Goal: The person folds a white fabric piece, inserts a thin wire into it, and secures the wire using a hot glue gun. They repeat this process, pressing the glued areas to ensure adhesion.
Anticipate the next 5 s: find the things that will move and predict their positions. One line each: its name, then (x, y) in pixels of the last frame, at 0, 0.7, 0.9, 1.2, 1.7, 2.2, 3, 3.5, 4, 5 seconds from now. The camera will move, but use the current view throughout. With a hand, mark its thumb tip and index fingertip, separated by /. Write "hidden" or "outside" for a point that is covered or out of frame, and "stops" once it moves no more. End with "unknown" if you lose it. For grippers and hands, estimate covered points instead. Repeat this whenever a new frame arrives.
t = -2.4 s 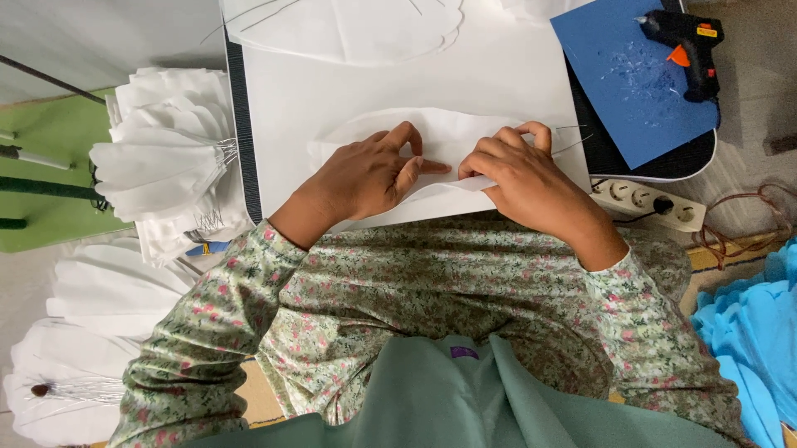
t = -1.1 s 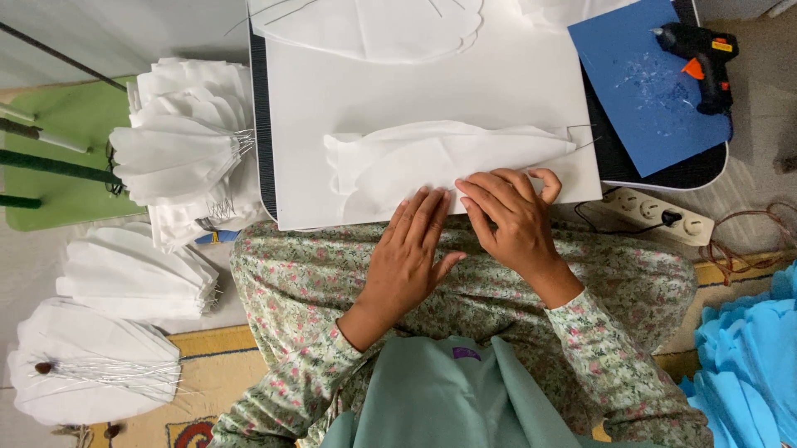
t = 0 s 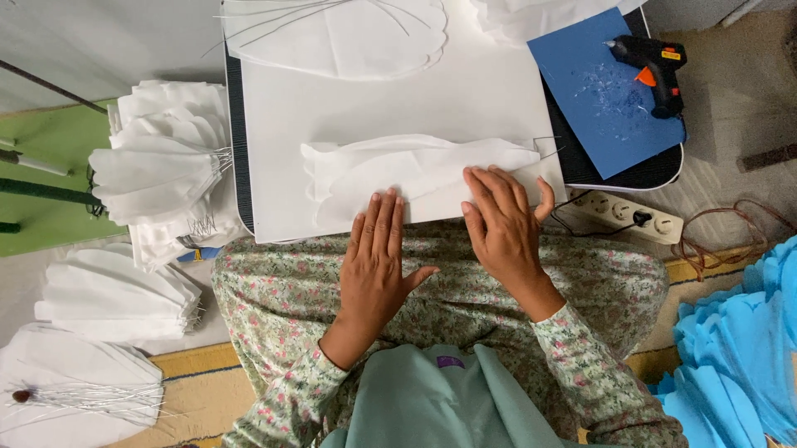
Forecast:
folded white fabric petal: (417, 172) (412, 169) (411, 167) (409, 159) (404, 148) (395, 150) (397, 150) stops
thin metal wire: (455, 183) (475, 174) (481, 171) (490, 167) (490, 167) (464, 160) (470, 164) (474, 167) (481, 159) (488, 159)
left hand: (441, 271)/(399, 198) (455, 267)/(415, 189) (450, 265)/(420, 185) (443, 259)/(419, 181) (451, 258)/(430, 176) (464, 252)/(434, 168) (460, 251)/(432, 172) (421, 254)/(362, 184) (446, 261)/(410, 173) (450, 258)/(425, 177)
right hand: (463, 199)/(466, 169) (470, 188)/(474, 162) (467, 167)/(465, 142) (553, 127)/(538, 109) (472, 112)/(476, 107) (484, 152)/(474, 148) (430, 182)/(425, 170) (444, 185)/(436, 173) (424, 202)/(415, 184) (469, 188)/(469, 167)

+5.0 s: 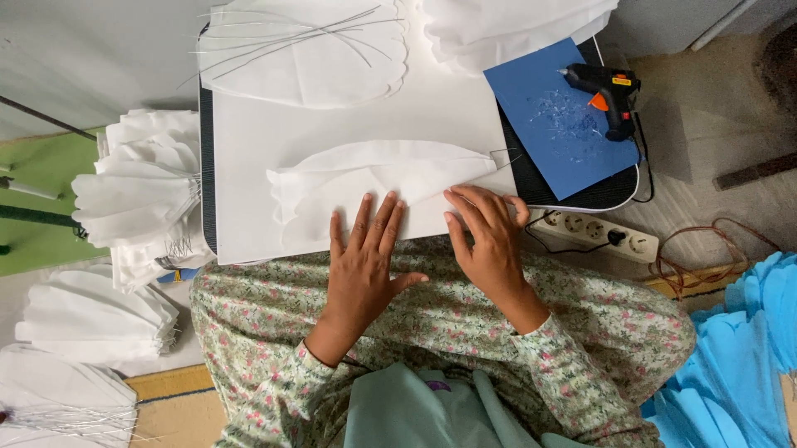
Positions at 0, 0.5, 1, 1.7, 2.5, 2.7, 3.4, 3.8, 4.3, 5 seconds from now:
folded white fabric petal: (377, 180) (377, 179) (381, 177) (374, 180) (361, 182) (356, 178) (385, 184) (397, 205) (411, 219) (411, 226)
thin metal wire: (458, 185) (468, 184) (477, 181) (451, 183) hidden hidden (451, 184) (451, 184) (462, 184) (470, 185)
left hand: (430, 281)/(402, 201) (427, 279)/(402, 204) (425, 275)/(398, 204) (366, 277)/(318, 203) (329, 157)/(332, 143) (323, 149)/(324, 144) (328, 157)/(333, 151) (337, 172)/(336, 153) (413, 211)/(423, 203) (425, 217)/(431, 209)
right hand: (445, 212)/(444, 192) (417, 227)/(420, 197) (443, 209)/(447, 181) (456, 197)/(451, 181) (394, 179)/(390, 175) (398, 184)/(395, 174) (443, 202)/(440, 204) (452, 234)/(447, 237) (471, 207)/(456, 205) (484, 215)/(468, 210)

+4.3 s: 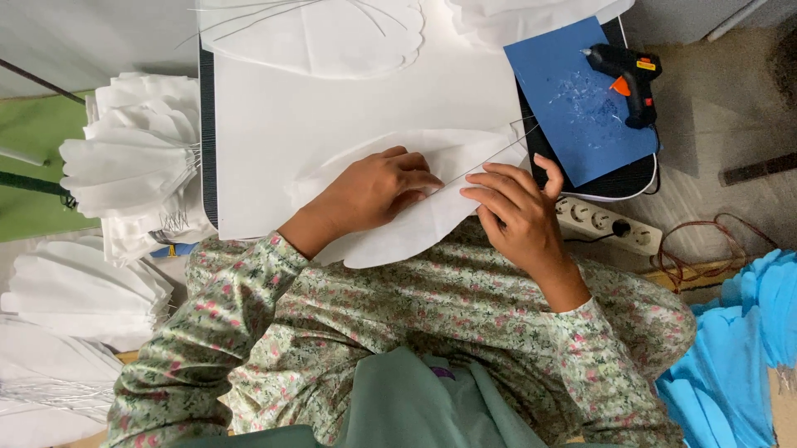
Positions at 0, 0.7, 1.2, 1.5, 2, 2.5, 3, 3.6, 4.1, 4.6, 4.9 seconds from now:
folded white fabric petal: (417, 203) (417, 209) (434, 212) (431, 211) (431, 210) (421, 210) (416, 214) (415, 208) (417, 204) (416, 201) (405, 206)
thin metal wire: (477, 165) (486, 167) (463, 184) (459, 186) (467, 182) (480, 178) (501, 168) (508, 168) (508, 169) (511, 170) (497, 165)
left hand: (420, 194)/(431, 187) (432, 201)/(439, 193) (431, 228)/(434, 200) (419, 228)/(429, 202) (419, 232)/(429, 202) (435, 198)/(449, 191) (440, 197)/(451, 189) (445, 196)/(467, 185) (443, 198)/(474, 178) (450, 193)/(470, 179) (432, 200)/(457, 184)
right hand: (480, 192)/(465, 190) (494, 200)/(477, 195) (475, 179)/(478, 183) (480, 182)/(468, 189) (491, 173)/(481, 179) (504, 183)/(484, 184) (480, 232)/(483, 183) (498, 202)/(489, 192) (498, 198)/(495, 192) (495, 212)/(507, 184) (478, 215)/(491, 185)

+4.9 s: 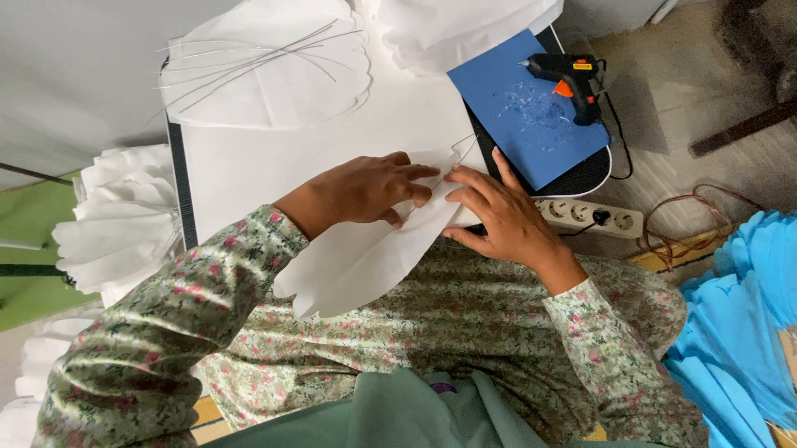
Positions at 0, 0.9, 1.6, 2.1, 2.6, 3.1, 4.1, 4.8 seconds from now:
black hot glue gun: (572, 76) (572, 76) (575, 63) (618, 33) (593, 172) (498, 187) (452, 223) (445, 223)
left hand: (398, 223)/(418, 205) (396, 226)/(436, 187) (387, 220)/(431, 188) (390, 222)/(433, 190) (392, 229)/(448, 189) (395, 235)/(462, 180) (415, 169)/(462, 182) (414, 170)/(461, 182)
right hand: (444, 230)/(451, 200) (489, 205)/(492, 180) (583, 94)/(598, 89) (626, 73)/(615, 67) (589, 197)/(590, 159) (495, 209)/(486, 180) (454, 240)/(464, 214) (452, 239)/(461, 218)

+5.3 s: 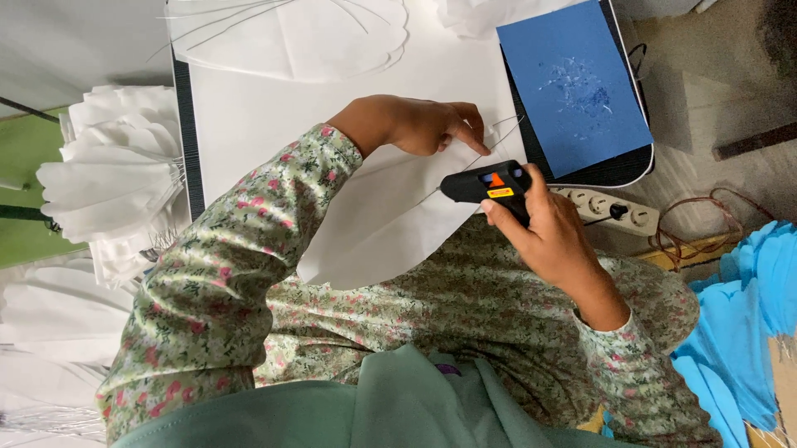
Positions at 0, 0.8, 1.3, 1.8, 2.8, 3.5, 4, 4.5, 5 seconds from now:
black hot glue gun: (494, 187) (505, 179) (505, 181) (527, 170) (553, 160) (542, 155) (540, 154) (548, 146) (547, 143)
left hand: (443, 138)/(489, 157) (445, 140)/(489, 154) (443, 140)/(488, 154) (442, 139)/(490, 154) (443, 133)/(489, 144) (444, 132)/(494, 125) (441, 133)/(495, 120) stops
right hand: (495, 206)/(505, 187) (503, 200)/(522, 177) (499, 202)/(519, 178) (523, 189)/(544, 169) (544, 175)/(559, 162) (533, 172)/(551, 157) (529, 172)/(568, 150) (537, 168)/(564, 143) (536, 160)/(574, 136)

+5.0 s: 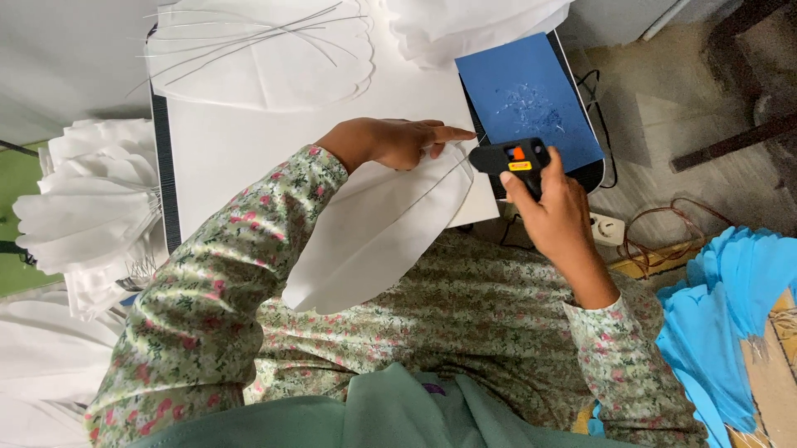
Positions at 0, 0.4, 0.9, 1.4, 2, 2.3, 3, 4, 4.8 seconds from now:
folded white fabric petal: (374, 227) (371, 223) (364, 201) (364, 201) (364, 201) (362, 216) (364, 224) (350, 202) (348, 201)
thin metal wire: (445, 175) (442, 176) (432, 180) (432, 180) (432, 180) (419, 191) (422, 191) (418, 186) (418, 184)
black hot glue gun: (514, 161) (659, 109) (614, 128) (578, 141) (564, 144) (571, 155) stops
blue sheet with glue marks: (528, 108) (528, 108) (529, 106) (515, 111) (504, 109) stops
left hand: (413, 154)/(467, 135) (415, 154)/(461, 131) (521, 238)/(519, 182) (492, 246)/(492, 185) (407, 294)/(414, 287) (347, 251)/(363, 244) (346, 239)/(356, 212) (340, 258)/(355, 245) (332, 257)/(340, 244)
right hand: (506, 177)/(540, 153) (660, 118)/(648, 108) (620, 128)/(663, 139) (565, 149)/(620, 139) (560, 154)/(567, 136) (471, 158)/(461, 160) (459, 160)/(451, 167) (457, 159)/(460, 163) (465, 157)/(459, 160)

